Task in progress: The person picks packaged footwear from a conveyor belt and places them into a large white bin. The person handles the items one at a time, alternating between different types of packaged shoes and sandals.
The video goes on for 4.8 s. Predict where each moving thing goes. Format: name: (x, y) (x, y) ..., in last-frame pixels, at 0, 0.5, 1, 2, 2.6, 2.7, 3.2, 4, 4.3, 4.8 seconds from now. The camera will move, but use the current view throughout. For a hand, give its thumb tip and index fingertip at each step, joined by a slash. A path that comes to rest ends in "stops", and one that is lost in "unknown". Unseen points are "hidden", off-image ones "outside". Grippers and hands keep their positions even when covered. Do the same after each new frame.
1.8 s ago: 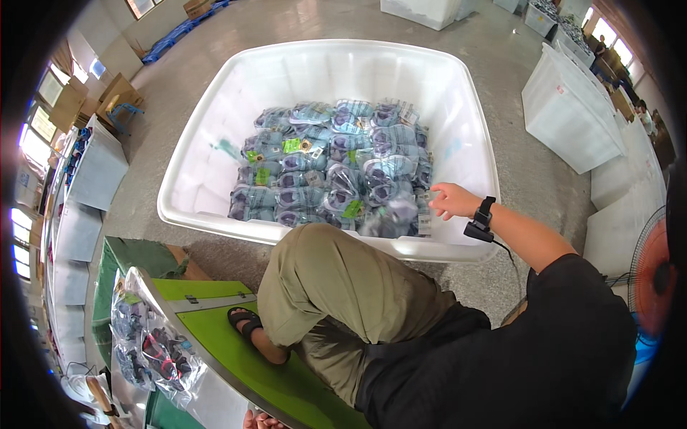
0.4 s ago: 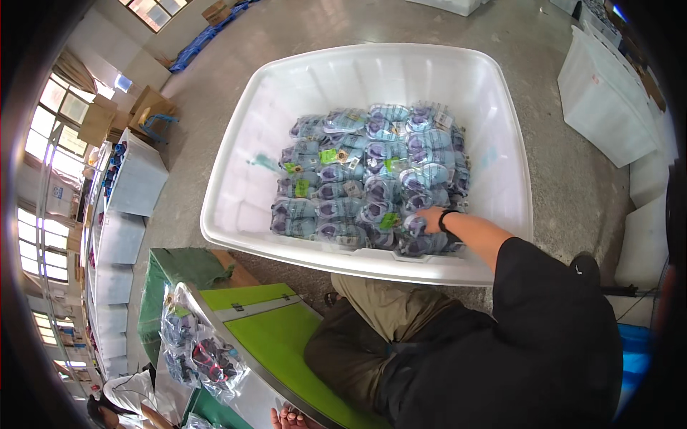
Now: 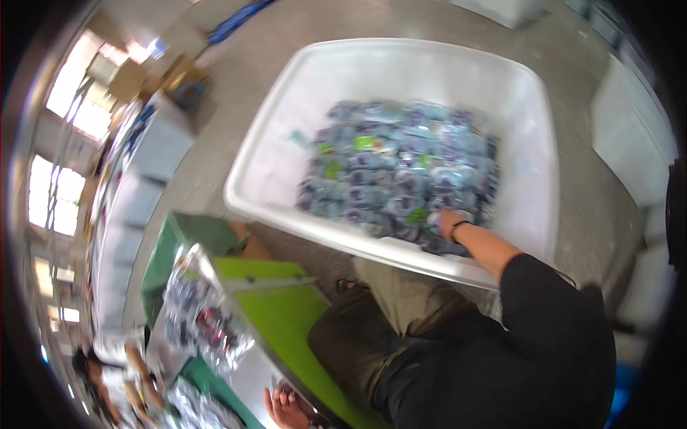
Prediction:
bagged pair of blue-purple sandals: hidden (214, 428) (225, 415) (277, 415) (287, 395) (299, 386) (310, 332) (512, 107) (497, 127) (497, 127)
left hand: (272, 400)/(262, 385) (282, 393)/(277, 383) (234, 419)/outside outside (289, 420)/(266, 420) (294, 416)/(270, 412) (318, 390)/(281, 381) (305, 386)/(295, 382) (304, 382)/(293, 379) (302, 392)/(294, 387)
right hand: (442, 231)/(443, 219) (458, 212)/(454, 201) (428, 197)/(419, 183) (336, 313)/(312, 299) (333, 371)/(312, 353) (331, 381)/(314, 353) (331, 344)/(324, 309) (513, 100)/(534, 91) (504, 103)/(526, 93) (474, 161)/(470, 161)

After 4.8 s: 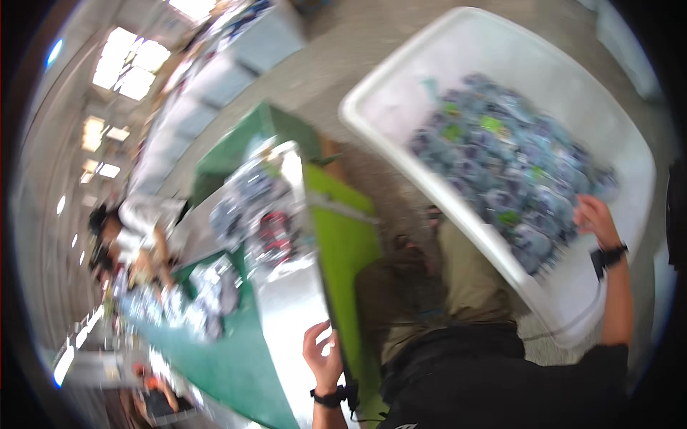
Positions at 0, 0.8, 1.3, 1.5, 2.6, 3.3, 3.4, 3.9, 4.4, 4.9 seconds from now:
bagged pair of blue-purple sandals: (218, 283) (233, 270) (240, 288) (271, 295) (259, 305) (353, 309) (376, 290) (571, 211) (600, 215) (596, 210)
left hand: (332, 334)/(326, 325) (242, 293)/(228, 291) (275, 313)/(252, 306) (276, 327)/(271, 316) (253, 329)/(261, 319) (347, 346)/(316, 322) (354, 347)/(325, 319) (301, 326)/(297, 320) (298, 325)/(301, 323) (305, 329)/(302, 323)
right hand: (583, 204)/(578, 200) (488, 270)/(483, 254) (475, 273)/(470, 262) (466, 270)/(463, 256) (414, 301)/(406, 280) (358, 296)/(361, 277) (388, 273)/(392, 258) (589, 207)/(598, 203) (617, 200)/(634, 203) (572, 218)/(568, 216)

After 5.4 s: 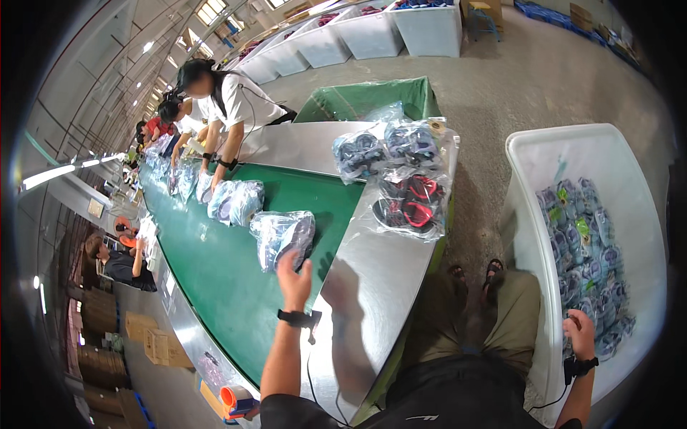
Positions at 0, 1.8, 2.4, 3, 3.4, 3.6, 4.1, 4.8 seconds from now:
bagged pair of blue-purple sandals: (282, 238) (370, 290) (593, 302) (589, 357) (583, 352) stops
bagged pair of blue-purple sandals: (236, 202) (236, 202) (236, 202) (236, 202) (236, 202) (236, 202) (236, 202) (281, 209)
left hand: (308, 264)/(296, 253) (363, 310)/(339, 291) (370, 311)/(366, 297) (366, 307)/(363, 296) (370, 307)/(365, 295) (374, 310)/(371, 300) (358, 292)/(359, 284) (289, 217)/(269, 212)
right hand: (571, 322)/(572, 313) (457, 320)/(457, 295) (587, 317)/(603, 294) (592, 357)/(606, 354) (589, 345)/(593, 346) (584, 340)/(583, 338) (566, 321)/(565, 315) (562, 313)/(566, 308)

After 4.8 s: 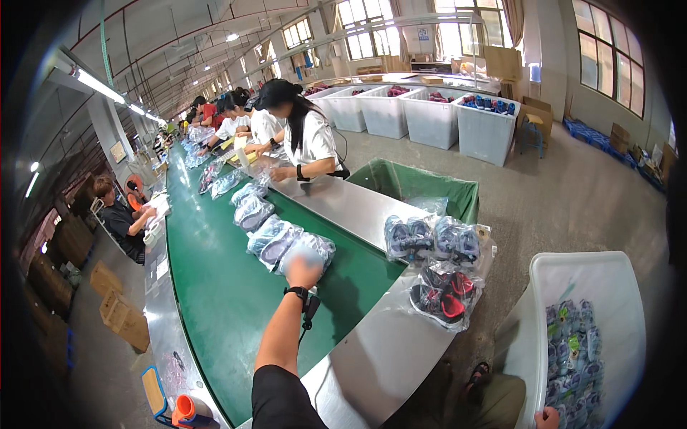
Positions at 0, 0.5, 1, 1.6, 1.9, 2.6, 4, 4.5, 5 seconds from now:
bagged pair of blue-purple sandals: (307, 255) (328, 276) (339, 283) (376, 327) (450, 373) (577, 407) hidden outside outside
left hand: (318, 267)/(299, 254) (349, 298)/(335, 290) (324, 282)/(333, 291) (329, 324)/(352, 317) (401, 356)/(422, 351) (429, 371)/(435, 362) (402, 370)/(406, 363) (404, 364)/(405, 356) (415, 363)/(415, 356)
right hand: (539, 413)/(543, 409) (538, 411)/(542, 409) (537, 417)/(542, 411) (543, 407)/(551, 394) (495, 420)/(522, 384) outside/(582, 413) outside (519, 419)/(530, 413) (519, 418)/(530, 412)

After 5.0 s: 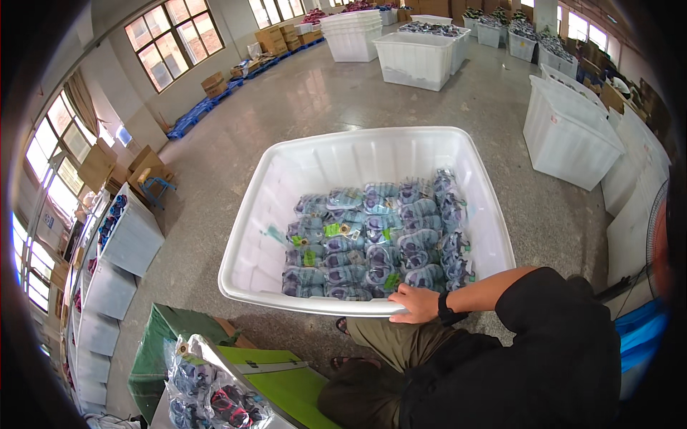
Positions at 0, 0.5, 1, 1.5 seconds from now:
right hand: (394, 320)/(392, 301) (396, 320)/(394, 300) (403, 303)/(398, 290) (402, 297)/(399, 286)

